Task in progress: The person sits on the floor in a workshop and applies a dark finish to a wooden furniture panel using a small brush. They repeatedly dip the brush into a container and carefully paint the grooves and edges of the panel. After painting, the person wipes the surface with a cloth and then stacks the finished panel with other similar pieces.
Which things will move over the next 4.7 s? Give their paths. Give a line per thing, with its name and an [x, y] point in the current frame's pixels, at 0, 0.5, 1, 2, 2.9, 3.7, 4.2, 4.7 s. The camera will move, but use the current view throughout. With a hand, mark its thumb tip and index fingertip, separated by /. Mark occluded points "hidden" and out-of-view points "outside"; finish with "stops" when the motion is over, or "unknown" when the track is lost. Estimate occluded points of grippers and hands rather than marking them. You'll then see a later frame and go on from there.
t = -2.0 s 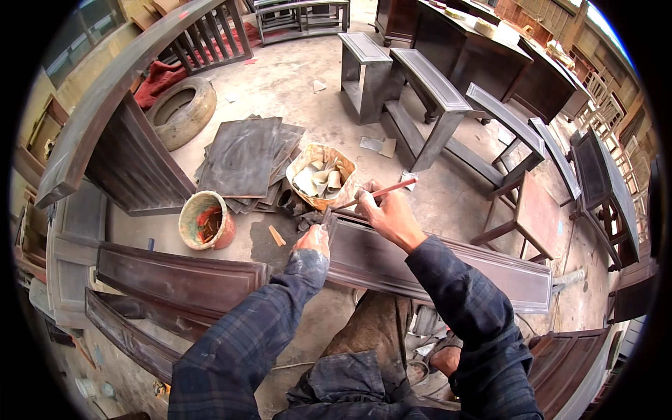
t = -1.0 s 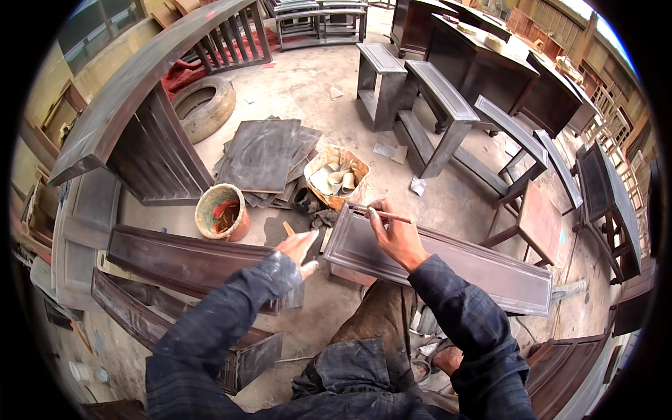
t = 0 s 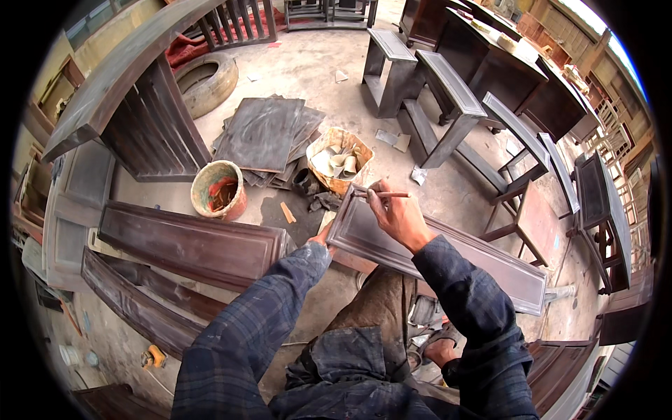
small red-handled paintbrush: [382, 194] [372, 223] [369, 224] [392, 208] [390, 236] [377, 227] [390, 221] [458, 253]
left hand: [337, 242]/[336, 216] [338, 245]/[336, 217] [338, 243]/[335, 219] [339, 242]/[335, 218] [340, 243]/[338, 218] [338, 243]/[334, 219] [339, 242]/[337, 219] [319, 240]/[313, 223]
right hand: [372, 197]/[376, 195] [362, 227]/[366, 225] [357, 230]/[362, 224] [382, 205]/[385, 202] [377, 235]/[382, 228] [370, 229]/[372, 223] [382, 225]/[384, 224] [443, 252]/[445, 253]

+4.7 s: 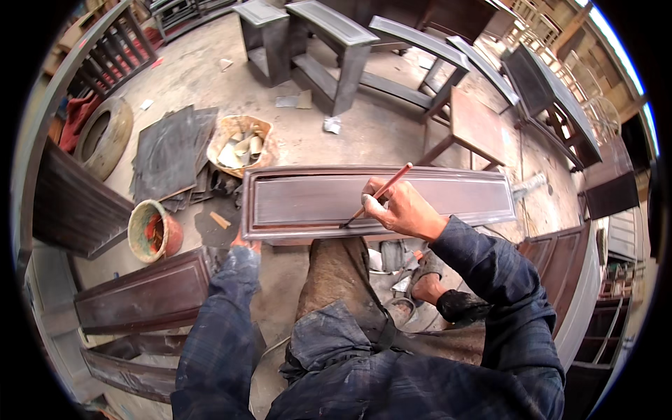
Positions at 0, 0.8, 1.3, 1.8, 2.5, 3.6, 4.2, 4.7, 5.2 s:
small red-handled paintbrush: [379, 193] [474, 197] [505, 194] [523, 197] [477, 189] [213, 173] [206, 175] [245, 163] [340, 239]
long dark wooden drawer with grooved front panel: [380, 201] [378, 205] [366, 203] [378, 205] [378, 199] stops
left hand: [254, 234]/[241, 221] [241, 235]/[231, 222] [236, 235]/[228, 223] [237, 235]/[230, 222] [219, 268]/[209, 247] [166, 279]/[147, 260] [166, 278]/[149, 260] [157, 279]/[144, 259] [156, 279]/[144, 259]
right hand: [361, 200]/[366, 199] [468, 201]/[469, 201] [500, 198]/[502, 199] [518, 201]/[521, 202] [479, 183]/[465, 182] [206, 181]/[210, 180] [200, 174]/[203, 170] [272, 132]/[258, 148] [349, 228]/[341, 235]

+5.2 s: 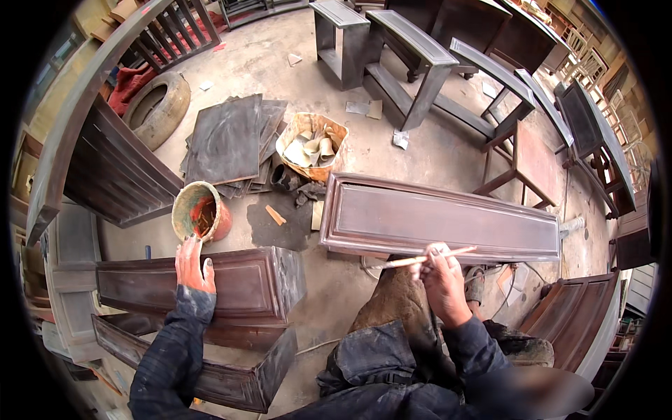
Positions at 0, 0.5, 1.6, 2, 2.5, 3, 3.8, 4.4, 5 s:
small red-handled paintbrush: [424, 258] [404, 236] [442, 242] [505, 246] [544, 245] [569, 245] [557, 248] [439, 227] [389, 209]
left hand: [206, 264]/[197, 240] [206, 263]/[198, 240] [199, 259]/[192, 239] [193, 256]/[188, 238] [190, 250]/[185, 232] [198, 251]/[192, 236] [193, 250]/[188, 231] [198, 257]/[192, 238] [204, 261]/[196, 240]
right hand: [435, 250]/[425, 255] [395, 233]/[386, 235] [439, 242]/[433, 243] [501, 245]/[498, 251] [542, 245]/[541, 247] [565, 246]/[565, 247] [555, 248]/[555, 250] [431, 231]/[431, 229] [383, 208]/[379, 213]

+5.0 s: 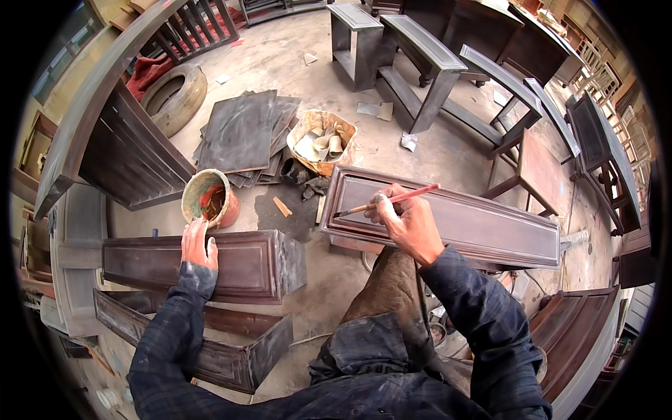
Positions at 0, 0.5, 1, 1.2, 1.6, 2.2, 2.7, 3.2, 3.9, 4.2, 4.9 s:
small red-handled paintbrush: [386, 201] [384, 207] [429, 216] [412, 215] [467, 225] [493, 230] [439, 227] [561, 251] [590, 259] [585, 278] [597, 293]
long dark wooden drawer with grooved front panel: [445, 217] [445, 217] [445, 217] [445, 217] [445, 217] [445, 217] [445, 217] [445, 217] [472, 224] [461, 221] [434, 233]
right hand: [380, 199]/[377, 204] [379, 209]/[377, 210] [420, 219]/[419, 220] [404, 218]/[403, 218] [461, 227]/[459, 227] [484, 233]/[482, 233] [435, 233]/[431, 228] [554, 254]/[553, 252] [587, 252]/[588, 248] [584, 269]/[586, 262] [599, 284]/[601, 275]

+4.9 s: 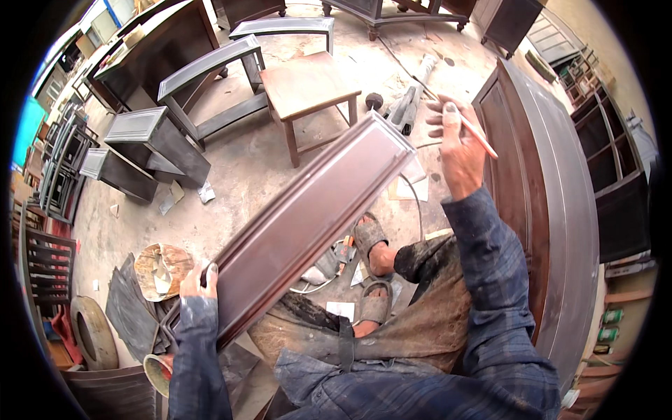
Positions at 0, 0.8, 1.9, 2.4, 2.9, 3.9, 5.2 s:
small red-handled paintbrush: [460, 118] [475, 140] [407, 198] [416, 187] [408, 168] [426, 137] [369, 121]
long dark wooden drawer with grooved front panel: [299, 220] [330, 255] [330, 256] [334, 255] [317, 248] [295, 226] [302, 212]
left hand: [212, 270]/[205, 267] [259, 324]/[231, 304] [260, 325]/[229, 309] [261, 327]/[231, 310] [246, 313]/[221, 296] [252, 318]/[242, 269] [269, 297]/[257, 248]
right hand: [449, 108]/[440, 96] [466, 131]/[460, 133] [399, 203]/[390, 180] [408, 188]/[403, 171] [400, 169]/[396, 159] [415, 139]/[417, 131] [371, 128]/[371, 120]

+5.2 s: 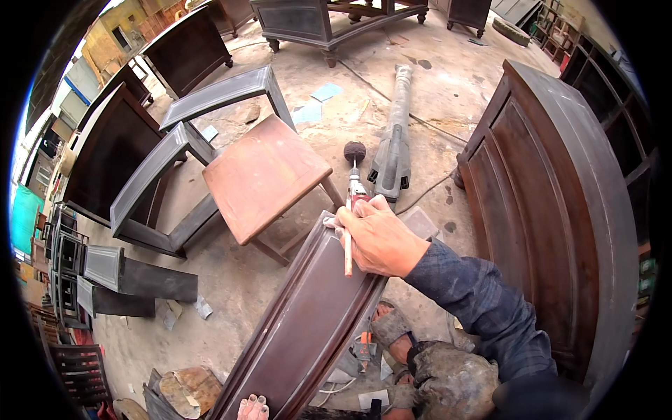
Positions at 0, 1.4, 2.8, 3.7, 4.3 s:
small red-handled paintbrush: [348, 233] [449, 255] [477, 243] outside outside
long dark wooden drawer with grooved front panel: [304, 325] [318, 326] [301, 331] [268, 369] [268, 369]
left hand: outside/[265, 406] outside/[267, 406] outside/[268, 405] outside outside
right hand: [353, 243]/[351, 231] [424, 252]/[422, 248] [447, 239]/[436, 230] outside outside

